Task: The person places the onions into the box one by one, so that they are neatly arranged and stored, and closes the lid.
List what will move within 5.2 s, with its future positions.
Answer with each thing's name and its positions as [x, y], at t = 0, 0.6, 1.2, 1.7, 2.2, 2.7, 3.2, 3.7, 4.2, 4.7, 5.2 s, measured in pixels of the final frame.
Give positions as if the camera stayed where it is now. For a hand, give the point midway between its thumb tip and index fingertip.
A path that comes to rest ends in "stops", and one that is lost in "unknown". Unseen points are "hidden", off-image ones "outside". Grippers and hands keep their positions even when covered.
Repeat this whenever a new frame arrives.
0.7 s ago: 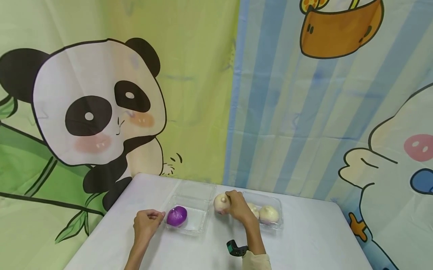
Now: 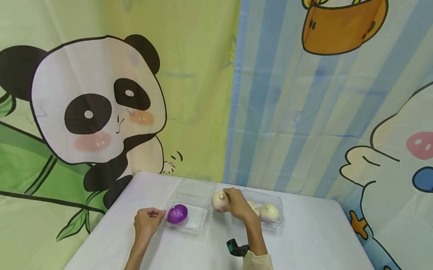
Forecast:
white onion with purple tinge: [220, 201] [213, 204] [206, 208] [203, 210] [199, 210] [196, 211] [194, 213] [194, 214] [194, 214] [193, 215] [193, 220]
right hand: [218, 202] [212, 208] [205, 210] [202, 214] [198, 215] [195, 216] [193, 217] [194, 216] [194, 215] [194, 216] [193, 224]

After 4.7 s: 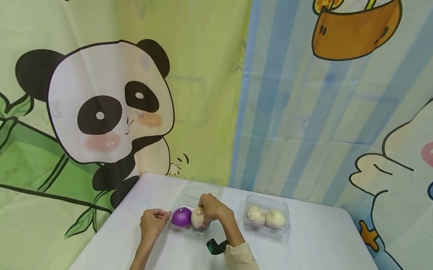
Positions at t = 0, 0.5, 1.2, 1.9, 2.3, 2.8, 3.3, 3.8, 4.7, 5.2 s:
right hand: [199, 219] [198, 227] [198, 226] [198, 219] [207, 195] [219, 198] [219, 195] [221, 190] [208, 204] [206, 211]

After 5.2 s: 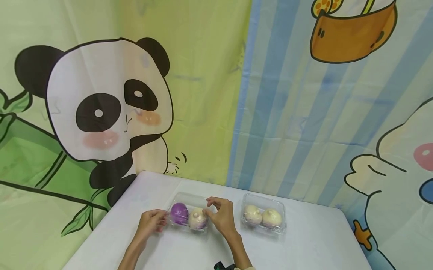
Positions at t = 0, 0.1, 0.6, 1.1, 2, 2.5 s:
left hand: [163, 214] [164, 216] [164, 219] [164, 221] [167, 222] [169, 220]
right hand: [203, 210] [203, 209] [216, 207] [204, 235] [203, 239] [206, 237]

